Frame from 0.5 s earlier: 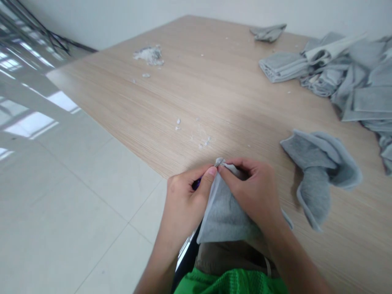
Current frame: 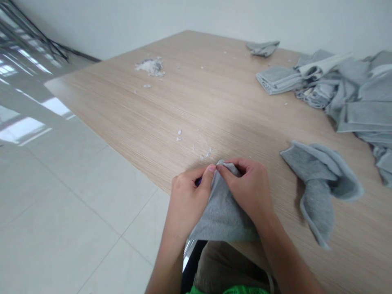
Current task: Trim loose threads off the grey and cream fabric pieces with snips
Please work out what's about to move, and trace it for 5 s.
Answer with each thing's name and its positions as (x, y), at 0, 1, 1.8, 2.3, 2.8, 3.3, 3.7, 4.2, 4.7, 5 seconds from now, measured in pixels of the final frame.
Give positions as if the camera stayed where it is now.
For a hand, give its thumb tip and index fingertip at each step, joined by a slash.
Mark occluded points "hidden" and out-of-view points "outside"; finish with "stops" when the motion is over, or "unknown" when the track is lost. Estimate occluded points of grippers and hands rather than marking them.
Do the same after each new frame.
purple-handled thread snips: (200, 180) (204, 231) (225, 254) (235, 246) (234, 246) (235, 246) (234, 245) (235, 247) (236, 244) (235, 243)
grey hemmed fabric piece: (224, 209) (261, 261) (269, 273) (268, 274) (269, 274) (268, 274) (269, 275) (272, 276) stops
left hand: (214, 167)/(218, 175) (218, 242)/(221, 209) (232, 257)/(245, 226) (233, 252)/(250, 225) (232, 252)/(245, 228) (229, 257)/(242, 232) (224, 255)/(237, 232) stops
right hand: (220, 167)/(220, 168) (255, 213)/(251, 201) (252, 233)/(247, 224) (250, 240)/(249, 232) (251, 245)/(248, 236) (250, 246)/(245, 239) (250, 249)/(244, 238) (250, 251)/(244, 239) (248, 247)/(241, 236) (247, 248)/(241, 238)

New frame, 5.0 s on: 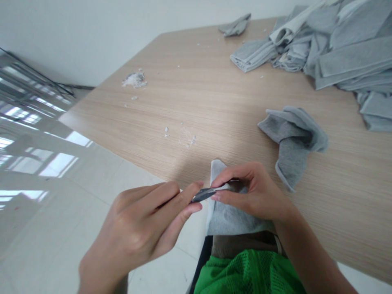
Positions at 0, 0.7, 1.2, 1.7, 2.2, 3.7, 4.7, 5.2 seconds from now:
purple-handled thread snips: (198, 196) (199, 195) (200, 194) (164, 178) (160, 147) (178, 269) (348, 181) (390, 160)
grey hemmed fabric piece: (232, 214) (233, 214) (233, 213) (233, 213) (231, 210) hidden outside outside
left hand: (193, 206)/(197, 189) (194, 203)/(200, 188) (195, 203)/(201, 188) (172, 178)/(177, 163) (173, 149)/(167, 136) unknown
right hand: (210, 198)/(209, 194) (208, 199)/(208, 193) (209, 197)/(208, 193) (209, 194)/(209, 189) (212, 182)/(211, 178) unknown

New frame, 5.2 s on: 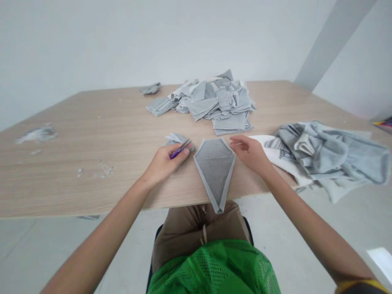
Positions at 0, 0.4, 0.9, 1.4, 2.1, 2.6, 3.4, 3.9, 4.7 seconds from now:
purple-handled thread snips: (180, 149) (210, 218) (204, 220) (196, 223) (195, 237) (200, 228) (192, 219) (192, 221) (204, 223)
grey hemmed fabric piece: (215, 167) (215, 169) (213, 172) (213, 173) (213, 174) (210, 174) (209, 177) (208, 175) (212, 174)
left hand: (192, 156)/(192, 156) (204, 219)/(218, 201) (198, 221)/(213, 208) (191, 222)/(204, 214) (197, 238)/(205, 222) (209, 226)/(206, 213) (196, 218)/(197, 208) (195, 220)/(196, 208) (195, 221)/(204, 212)

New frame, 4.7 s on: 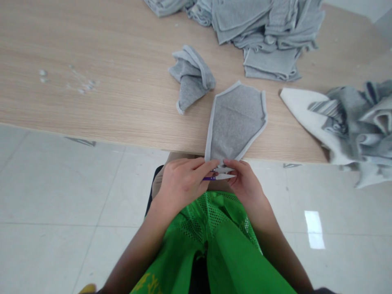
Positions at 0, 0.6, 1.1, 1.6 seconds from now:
purple-handled thread snips: (216, 174) (215, 174) (205, 169) (201, 164)
grey hemmed fabric piece: (236, 123) (242, 126) (235, 129) (236, 131)
left hand: (205, 170)/(218, 163) (204, 170)/(217, 165) (197, 166)/(210, 158) (195, 162)/(207, 156)
right hand: (224, 162)/(226, 164) (228, 159)/(226, 161) (227, 172)/(227, 161) (232, 179)/(226, 160)

